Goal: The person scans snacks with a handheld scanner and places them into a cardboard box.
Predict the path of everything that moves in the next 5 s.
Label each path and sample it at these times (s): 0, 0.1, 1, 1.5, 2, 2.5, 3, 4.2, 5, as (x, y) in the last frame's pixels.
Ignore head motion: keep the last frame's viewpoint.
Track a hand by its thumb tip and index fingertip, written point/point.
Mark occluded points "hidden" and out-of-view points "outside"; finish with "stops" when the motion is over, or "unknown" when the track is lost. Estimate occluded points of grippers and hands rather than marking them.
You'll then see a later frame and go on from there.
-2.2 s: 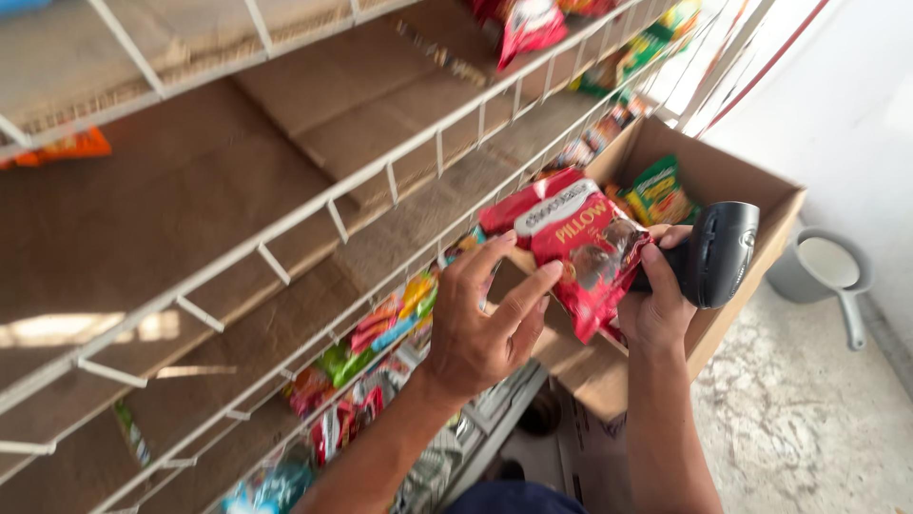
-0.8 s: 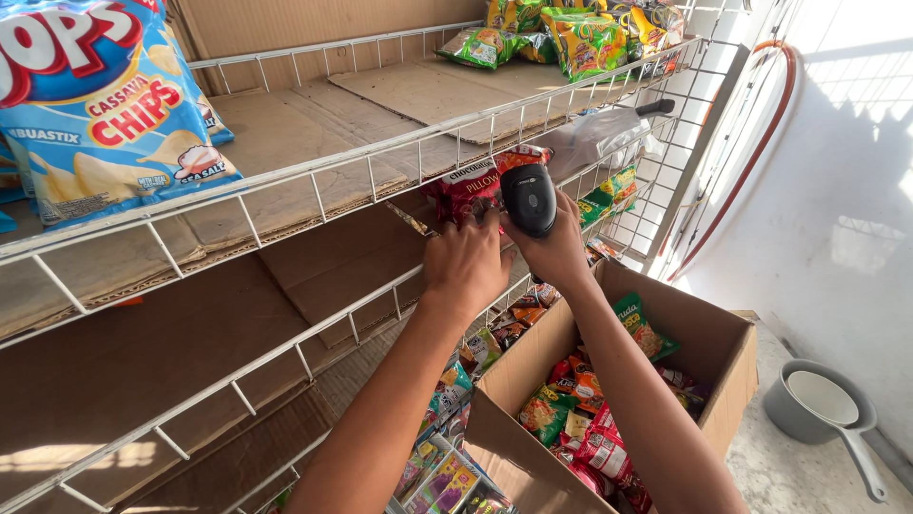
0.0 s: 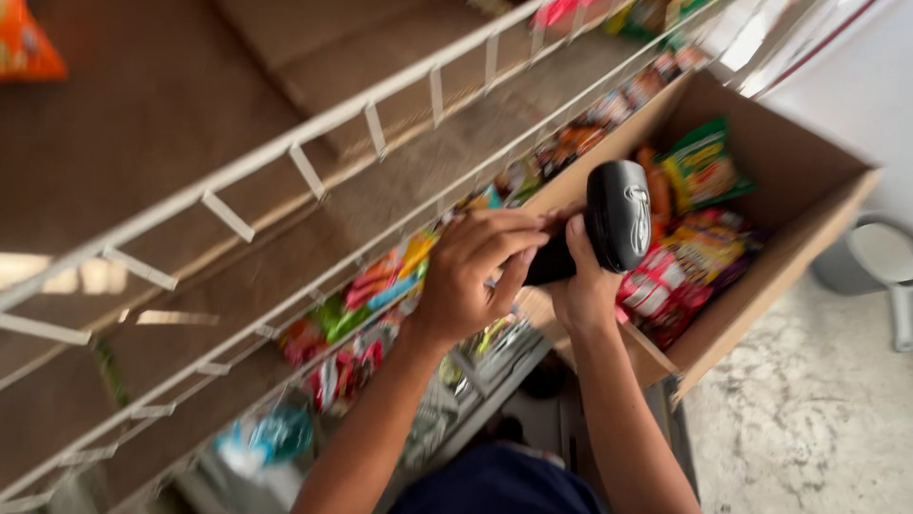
black handheld barcode scanner: (613, 218) (552, 297) (434, 370) (435, 364) (449, 346) (463, 344) (462, 348) (476, 330) (435, 398)
red Chocolatos Pillow bag: (347, 371) (347, 371) (347, 380) (351, 377) (377, 383) (388, 384) (404, 407) (412, 393) (398, 372)
left hand: (530, 251)/(539, 235) (482, 316)/(489, 311) (371, 388)/(343, 405) (357, 383)/(355, 396) (386, 399)/(387, 393) (386, 392)/(389, 390) (374, 394)/(365, 377) (432, 412)/(407, 391) (412, 382)/(395, 369)
right hand: (571, 224)/(569, 216) (519, 301)/(518, 290) (418, 390)/(416, 388) (418, 384)/(418, 383) (424, 377)/(430, 358) (434, 370)/(442, 355) (439, 379)/(444, 371) (448, 363)/(452, 345) (422, 424)/(426, 420)

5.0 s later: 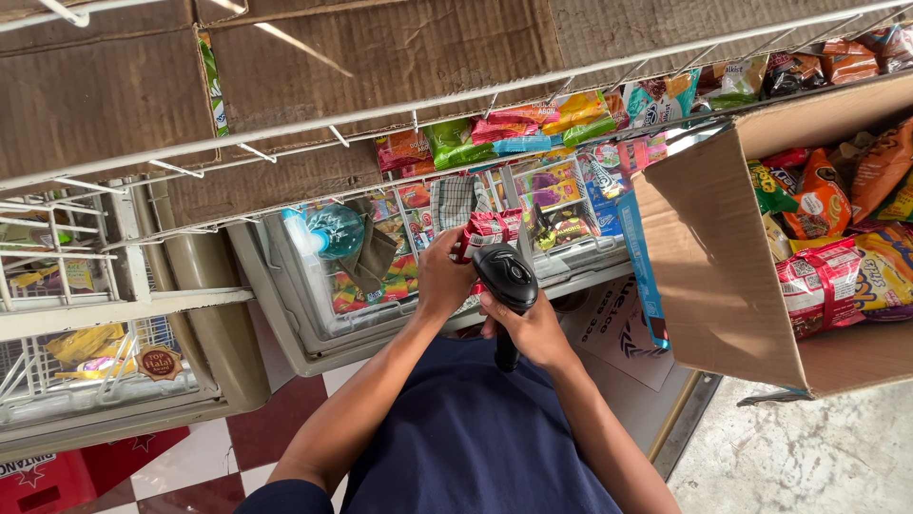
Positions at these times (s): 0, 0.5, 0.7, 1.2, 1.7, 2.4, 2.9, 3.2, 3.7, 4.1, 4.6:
black handheld barcode scanner: (505, 280) (543, 239) (510, 234) (401, 270) (307, 335) (393, 302) (452, 271) (454, 278) (365, 386) (329, 488) (320, 489)
red Chocolatos Pillow bag: (489, 237) (475, 270) (449, 281) (366, 339) (293, 403) (346, 378) (391, 336) (379, 349) (334, 424) (348, 489) outside
green and white checkered cloth: (456, 207) (456, 207) (456, 207) (456, 207) (456, 207) (456, 207) (457, 235) (429, 291) (334, 385) (285, 495) (294, 505)
left hand: (485, 251)/(474, 229) (468, 268)/(462, 250) (423, 268)/(430, 261) (324, 342)/(346, 362) (269, 429)/(263, 405) (347, 397)/(336, 367) (392, 344)/(381, 326) (380, 354)/(374, 344) (354, 422)/(329, 404) (352, 475)/(327, 469) outside
right hand: (482, 297)/(484, 294) (501, 260)/(515, 253) (470, 262)/(477, 247) (381, 316)/(384, 289) (296, 384)/(301, 362) (371, 334)/(372, 318) (460, 288)/(454, 256) (446, 310)/(449, 291) (378, 405)/(346, 388) (341, 486)/(298, 494) (338, 494)/(302, 500)

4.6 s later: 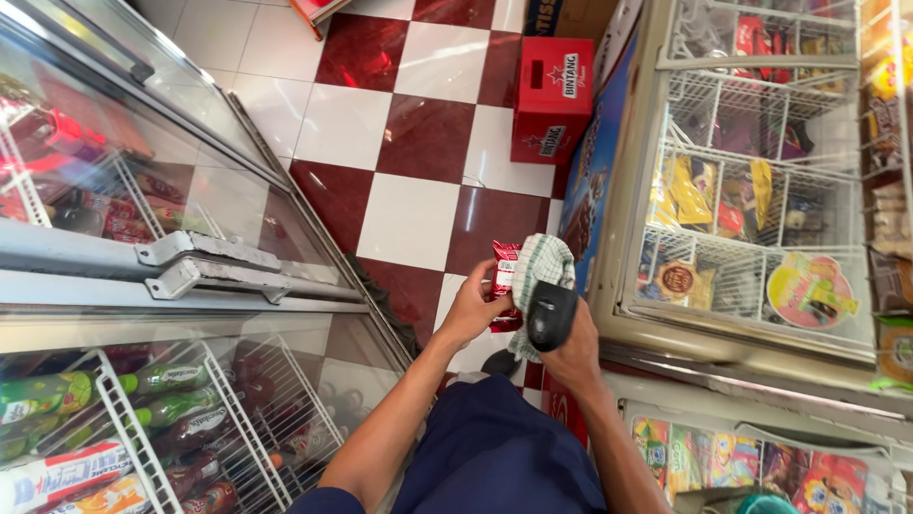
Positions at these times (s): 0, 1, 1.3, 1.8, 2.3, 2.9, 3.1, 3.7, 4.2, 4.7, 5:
black handheld barcode scanner: (551, 316) (549, 295) (556, 286) (545, 292) (544, 298) (586, 325) (613, 363) (658, 498) outside outside outside
red Chocolatos Pillow bag: (505, 283) (492, 265) (491, 264) (486, 262) (492, 266) (537, 287) (578, 316) (663, 448) (677, 482) outside outside
green and white checkered cloth: (542, 278) (518, 281) (525, 277) (516, 280) (514, 283) (554, 308) (590, 346) (698, 479) (703, 489) stops
left hand: (515, 297)/(509, 265) (482, 258)/(512, 264) (478, 257)/(505, 266) (468, 251)/(510, 257) (473, 259)/(512, 268) (525, 268)/(543, 268) (566, 276)/(588, 297) (654, 417)/(657, 415) (673, 452)/(671, 451) outside/(682, 513) outside
right hand: (534, 324)/(552, 298) (519, 315)/(534, 304) (524, 304)/(538, 298) (516, 311)/(530, 299) (515, 318)/(528, 308) (553, 331)/(576, 320) (580, 363)/(600, 357) (644, 509)/outside (638, 494)/(652, 512) outside outside

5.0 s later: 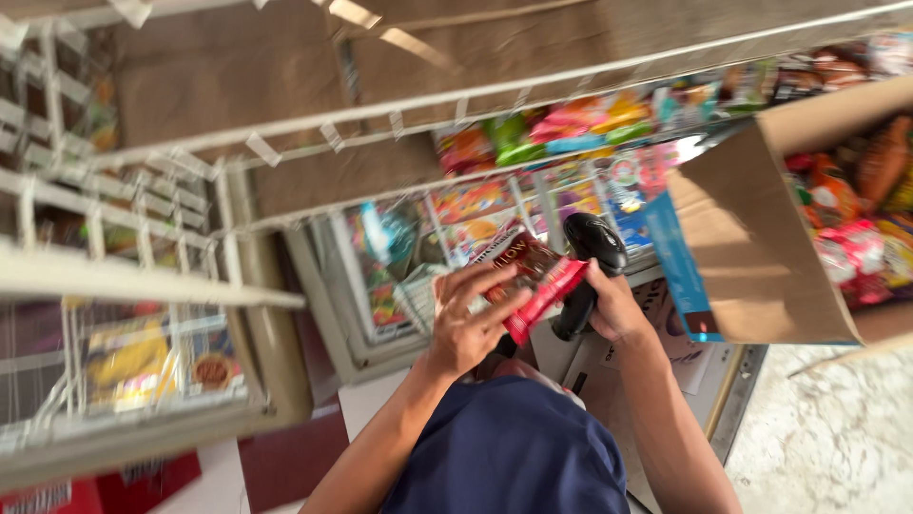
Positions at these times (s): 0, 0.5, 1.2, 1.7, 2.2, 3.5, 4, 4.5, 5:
black handheld barcode scanner: (593, 250) (877, 254) outside outside outside (845, 242) outside outside (562, 213)
red Chocolatos Pillow bag: (525, 278) (817, 212) outside outside outside outside outside hidden hidden
red Chocolatos Pillow bag: (850, 257) (850, 257) (850, 257) (850, 257) (850, 257) (897, 245) outside outside (535, 271)
orange Poppins snack bag: (882, 164) (882, 164) (882, 164) (882, 164) (882, 164) (865, 158) outside (783, 101) (460, 247)
orange Crunchy potato twists bag: (830, 193) (830, 193) (830, 193) (830, 193) (830, 193) (830, 193) (899, 169) (740, 209) (489, 333)
left hand: (502, 303)/(519, 287) (680, 295)/(733, 254) outside outside outside (884, 191)/(829, 194) outside (776, 160)/(768, 134) (481, 283)/(471, 268)
right hand: (593, 259)/(576, 252) (764, 271)/(815, 245) outside outside outside (896, 280)/(855, 239) outside outside (566, 260)/(552, 236)

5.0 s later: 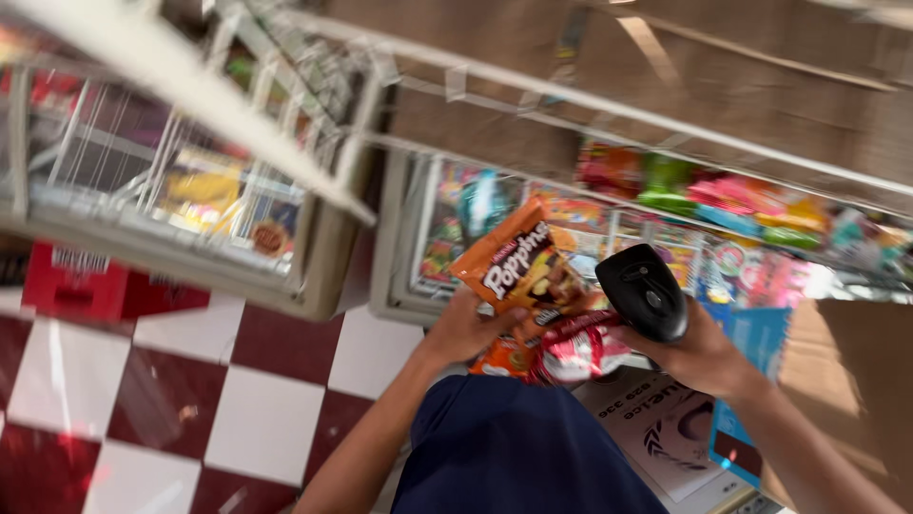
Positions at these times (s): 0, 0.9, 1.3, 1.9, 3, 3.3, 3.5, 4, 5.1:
black handheld barcode scanner: (642, 293) (459, 259) (491, 287) (529, 313) (533, 306) (542, 305) (552, 304) (538, 304) (484, 367)
red Chocolatos Pillow bag: (581, 350) (390, 240) (385, 265) stops
orange Poppins snack bag: (525, 268) (363, 306) (376, 308) (411, 283) (424, 237) stops
orange Crunchy potato twists bag: (505, 357) (424, 349) (438, 341) (488, 329) (483, 317) (488, 314) (497, 301) (472, 300) (443, 287)
left hand: (525, 312)/(524, 291) (381, 326)/(389, 326) (395, 325)/(402, 322) (427, 304)/(433, 294) (469, 320)/(463, 302) (476, 322)/(460, 301) (488, 326)/(451, 284) (464, 315)/(460, 292) (456, 349)/(441, 290)
right hand: (617, 339)/(618, 307) (448, 280)/(459, 254) (478, 302)/(489, 285) (496, 339)/(507, 322) (498, 328)/(511, 303) (502, 321)/(517, 308) (504, 315)/(518, 313) (501, 322)/(511, 308) (467, 403)/(473, 389)

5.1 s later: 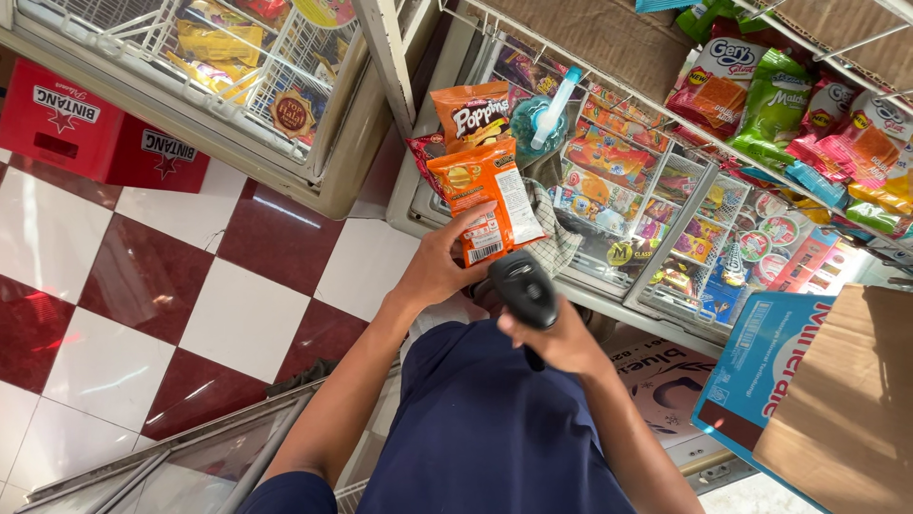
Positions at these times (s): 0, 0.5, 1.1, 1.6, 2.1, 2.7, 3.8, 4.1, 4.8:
black handheld barcode scanner: (524, 291) (510, 297) (660, 258) (739, 344) outside hidden hidden hidden outside
orange Crunchy potato twists bag: (488, 203) (492, 206) (590, 248) (742, 228) outside hidden hidden hidden hidden
left hand: (496, 268)/(492, 202) (498, 266)/(496, 211) (547, 281)/(572, 263) (692, 320)/(712, 189) outside unknown
right hand: (501, 324)/(505, 312) (489, 329)/(493, 314) (604, 273)/(642, 238) (669, 300)/(710, 298) (912, 290)/outside unknown

